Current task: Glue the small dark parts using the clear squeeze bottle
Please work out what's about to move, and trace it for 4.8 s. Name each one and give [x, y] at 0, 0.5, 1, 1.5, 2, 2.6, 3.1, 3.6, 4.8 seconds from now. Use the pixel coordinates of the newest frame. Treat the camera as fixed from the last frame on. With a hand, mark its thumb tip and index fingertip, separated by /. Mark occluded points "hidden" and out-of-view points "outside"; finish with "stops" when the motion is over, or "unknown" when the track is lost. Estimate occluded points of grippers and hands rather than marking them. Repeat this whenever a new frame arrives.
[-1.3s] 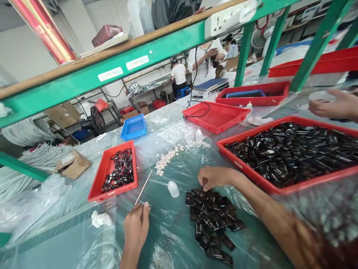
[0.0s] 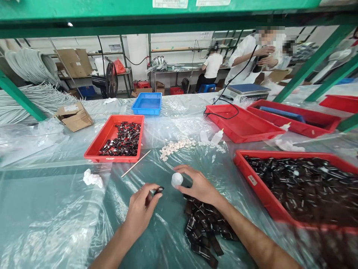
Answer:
clear squeeze bottle: [177, 180] [177, 189] [180, 191] [182, 193] [186, 187] [184, 188] [182, 200] [188, 187] [184, 170]
small dark plastic part: [159, 191] [154, 192] [158, 192] [159, 192] [154, 194] [153, 191] [157, 199] [157, 196] [156, 191]
right hand: [175, 187]/[174, 179] [178, 195]/[169, 180] [181, 196]/[177, 186] [183, 197]/[177, 189] [183, 193]/[181, 180] [182, 194]/[180, 181] [182, 203]/[175, 192] [185, 191]/[184, 179] [163, 145]/[162, 146]

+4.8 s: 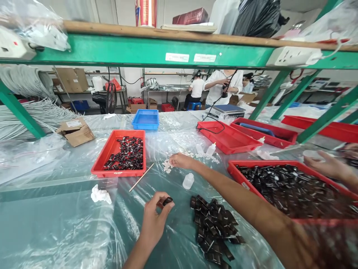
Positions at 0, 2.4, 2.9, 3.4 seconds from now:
small dark plastic part: [167, 201] [162, 216] [165, 220] [168, 216]
left hand: [171, 201]/[170, 203] [170, 208]/[163, 221] [173, 214]/[170, 219] [171, 213]/[169, 215]
right hand: [167, 157]/[165, 158] [211, 151]/[212, 152] unknown

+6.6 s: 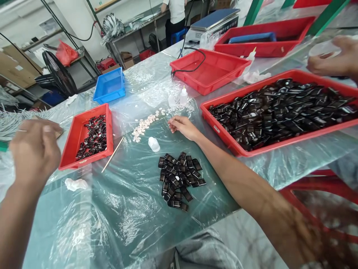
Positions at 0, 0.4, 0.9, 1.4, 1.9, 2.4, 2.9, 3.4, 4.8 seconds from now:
clear squeeze bottle: [154, 144] [154, 144] [154, 144] [154, 144] [151, 157] [145, 171] [143, 175] [141, 177] [140, 176]
small dark plastic part: hidden hidden [160, 161] [149, 170] [133, 176] [130, 177] [132, 177] [131, 178] [127, 180]
right hand: [165, 119]/[169, 124] [165, 118]/[169, 124] [165, 119]/[168, 125] [157, 142]/[157, 136] [152, 162]/[148, 155] [148, 173]/[135, 169] [146, 176]/[133, 173] [147, 178]/[126, 176] [144, 179]/[125, 173]

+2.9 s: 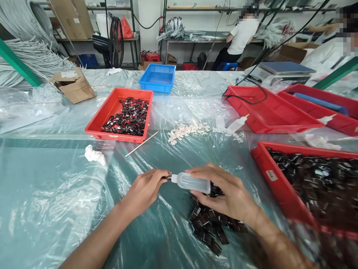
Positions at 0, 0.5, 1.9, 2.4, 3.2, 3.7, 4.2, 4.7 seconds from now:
clear squeeze bottle: [191, 183] [191, 185] [197, 185] [195, 191] [211, 150] [195, 155] stops
right hand: [194, 186]/[189, 177] [194, 189]/[186, 178] [195, 190]/[193, 176] [199, 196]/[189, 187] [214, 148]/[203, 145] [205, 143]/[204, 138] [200, 112]/[202, 110] [183, 179]/[180, 180]

